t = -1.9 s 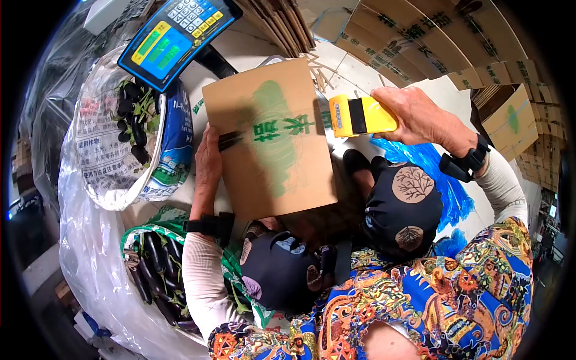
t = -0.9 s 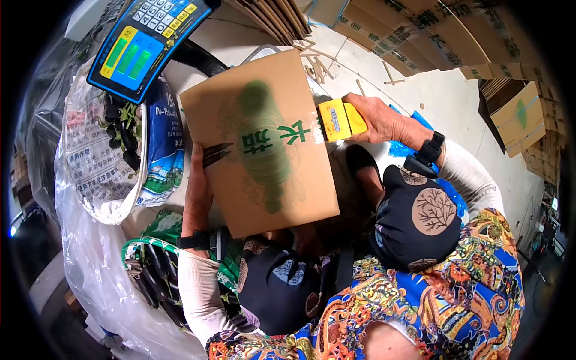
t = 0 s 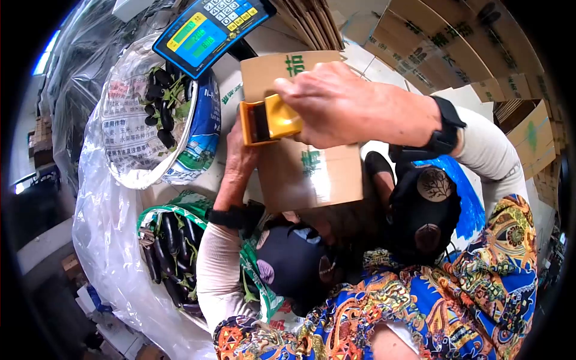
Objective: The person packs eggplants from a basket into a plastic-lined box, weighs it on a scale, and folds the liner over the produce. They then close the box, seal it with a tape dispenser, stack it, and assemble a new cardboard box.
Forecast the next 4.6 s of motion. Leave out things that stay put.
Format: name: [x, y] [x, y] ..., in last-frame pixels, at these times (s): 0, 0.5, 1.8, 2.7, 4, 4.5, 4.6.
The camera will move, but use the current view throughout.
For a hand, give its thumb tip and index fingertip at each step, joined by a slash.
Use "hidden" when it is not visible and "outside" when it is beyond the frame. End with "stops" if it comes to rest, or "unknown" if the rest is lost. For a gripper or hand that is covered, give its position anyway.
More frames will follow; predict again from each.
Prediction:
printed cardboard box, packed and taped: [301, 148] [274, 134] [264, 144] [264, 142] [351, 142] [322, 168] [320, 164]
yellow tape dispenser: [270, 120] [362, 113] [395, 135] [383, 136] [406, 80] [332, 113] [331, 109]
left hand: [266, 124]/[257, 108] [235, 116]/[243, 117] [225, 125]/[234, 133] [229, 122]/[238, 132] [361, 138]/[363, 98] [276, 181]/[287, 189] [270, 175]/[283, 181]
right hand: [306, 120]/[295, 93] [384, 125]/[380, 97] [411, 151]/[413, 121] [398, 146]/[396, 127] [403, 61]/[391, 59] [316, 101]/[322, 99] [318, 97]/[316, 97]

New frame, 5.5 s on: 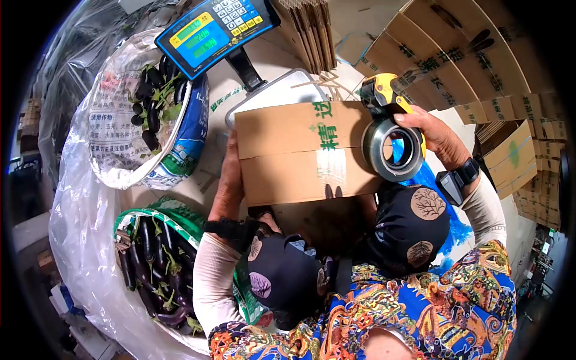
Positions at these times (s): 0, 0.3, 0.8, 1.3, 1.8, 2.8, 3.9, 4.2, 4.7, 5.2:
printed cardboard box, packed and taped: [306, 153] [323, 151] [330, 148] [330, 148] [330, 148] [330, 148] [330, 148] [330, 141] [324, 153] [317, 157]
yellow tape dispenser: [390, 130] [397, 107] [341, 102] [327, 114] [319, 127] [323, 131] [333, 133] [332, 133] [326, 129] [361, 139]
left hand: [232, 129]/[257, 126] [244, 111]/[245, 99] [280, 107]/[300, 115] [272, 114]/[285, 119] [215, 141]/[224, 147] [229, 155]/[231, 155] [241, 168]/[251, 149] [270, 166]/[275, 152] [274, 108]/[254, 94] [268, 121]/[255, 100]
right hand: [396, 115]/[383, 114] [401, 138]/[399, 97] [341, 150]/[342, 89] [326, 161]/[327, 99] [325, 168]/[327, 119] [331, 151]/[321, 117] [324, 156]/[316, 122] [326, 159]/[319, 127] [334, 154]/[327, 118] [385, 158]/[382, 127]

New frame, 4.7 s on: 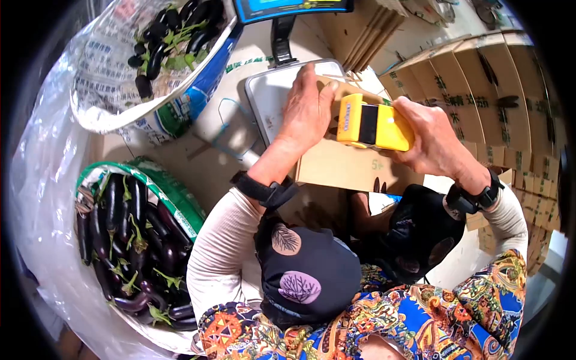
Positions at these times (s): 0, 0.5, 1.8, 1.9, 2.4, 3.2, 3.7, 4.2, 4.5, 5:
printed cardboard box, packed and taped: [347, 148] [338, 151] [335, 156] [339, 156] [343, 157] [323, 157] [304, 161] [343, 146] [392, 156] [446, 194]
yellow tape dispenser: [373, 125] [414, 148] [410, 189] [413, 194] [393, 182] [409, 143] stops
left hand: [335, 84]/[308, 62] [312, 96]/[304, 69] [291, 82]/[268, 59] [294, 82]/[271, 57] [300, 80]/[277, 59] [253, 93]/[274, 101] [277, 105]/[298, 114] [309, 98]/[326, 111] [379, 110]/[382, 128] [497, 193]/[483, 162]
right hand: [391, 151]/[396, 115] [426, 169]/[433, 140] [410, 200]/[420, 184] [413, 201]/[422, 189] [400, 193]/[401, 180] [397, 136]/[369, 131] [368, 142]/[343, 143] [413, 177]/[394, 172] [432, 220]/[423, 214] [429, 246]/[422, 240]

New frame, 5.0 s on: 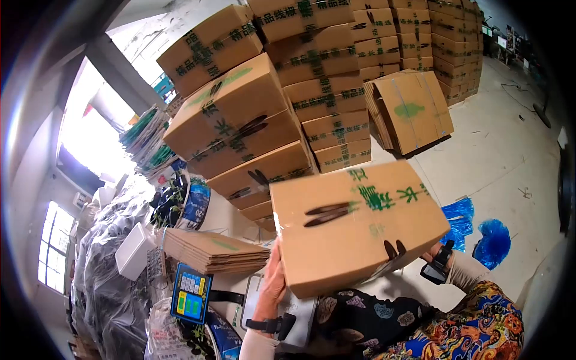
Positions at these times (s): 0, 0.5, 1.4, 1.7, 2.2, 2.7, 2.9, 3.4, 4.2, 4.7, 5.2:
printed cardboard box, packed and taped: [356, 225] [282, 224] [180, 62] [177, 73] hidden hidden hidden hidden hidden hidden hidden
empty fold-up cardboard box: hidden hidden hidden hidden hidden hidden [190, 252] [191, 246] [243, 263] [203, 302] [241, 348]
left hand: [286, 257]/[284, 244] [202, 331]/[207, 313] [203, 117]/[169, 103] [162, 131]/[153, 128] [153, 172]/[150, 165] [243, 344]/[248, 334] [239, 357]/[245, 348] outside/[238, 359] outside/[241, 358] outside/[228, 356] [171, 340]/[172, 338]
right hand: [404, 245]/[404, 243] [396, 216]/[386, 208] [236, 74]/[249, 32] [232, 81]/[236, 41] [238, 84]/[229, 54] [209, 256]/[205, 249] [206, 257]/[200, 254] [211, 244]/[199, 239] [256, 255]/[258, 249] [258, 307]/[247, 287] [280, 339]/[275, 333]

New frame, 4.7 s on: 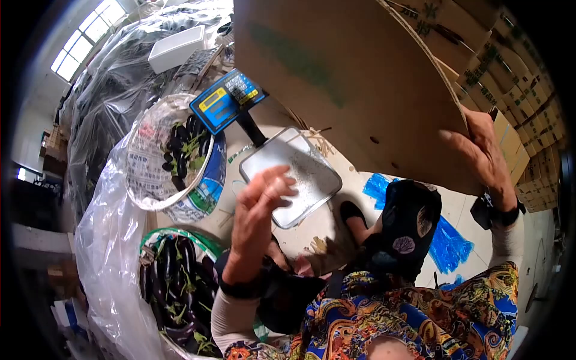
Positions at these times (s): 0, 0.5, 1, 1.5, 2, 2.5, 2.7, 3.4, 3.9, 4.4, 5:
empty fold-up cardboard box: [360, 90] [290, 173] [294, 165] [314, 176] [316, 175] [305, 165] [301, 163] [297, 158] [303, 177] [312, 174] [311, 177]
left hand: [278, 182]/[286, 171] [207, 118]/[195, 122] [217, 137]/[201, 126] [246, 188]/[231, 196] [273, 191]/[263, 196] [275, 190]/[256, 196] [270, 189]/[268, 194] [240, 169]/[221, 155] [230, 172]/[222, 162] [253, 154]/[249, 140] [253, 151]/[251, 139]
right hand: [446, 136]/[436, 116] [347, 189]/[346, 181] [331, 151]/[333, 151] [282, 125]/[292, 123] [288, 127]/[296, 120] [335, 159]/[331, 148] [303, 191]/[281, 172] [316, 117]/[308, 110] [328, 148]/[322, 128] [346, 155]/[344, 134] [405, 168]/[401, 150]

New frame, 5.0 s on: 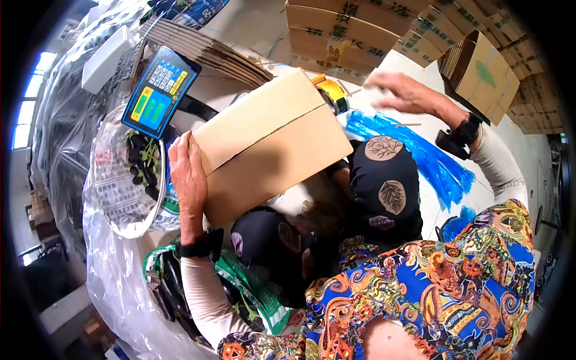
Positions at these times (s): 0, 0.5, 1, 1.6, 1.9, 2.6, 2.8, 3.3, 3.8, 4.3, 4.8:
yellow tape dispenser: [331, 93] hidden hidden [349, 90] [371, 80] [252, 87] [244, 110] [248, 107] [246, 109] stops
empty fold-up cardboard box: [268, 146] [259, 161] [271, 160] [281, 169] [277, 167] [269, 154] [266, 149] [243, 166] stops
left hand: [193, 146]/[188, 132] [152, 162]/[169, 136] [181, 146]/[183, 140] [169, 156]/[173, 150] [169, 159]/[173, 150] [181, 148]/[181, 139] [181, 144]/[181, 139] [187, 156]/[207, 140] [194, 151]/[212, 138] [194, 152]/[210, 137] [189, 156]/[209, 146]
right hand: [376, 105]/[366, 85] [273, 150]/[246, 101] [273, 102]/[255, 73] [345, 94]/[356, 90] [379, 82]/[374, 78] [277, 131]/[253, 76] [264, 147]/[239, 95] [270, 146]/[249, 93] [269, 147]/[248, 94] [269, 147]/[245, 97] [269, 145]/[243, 96]

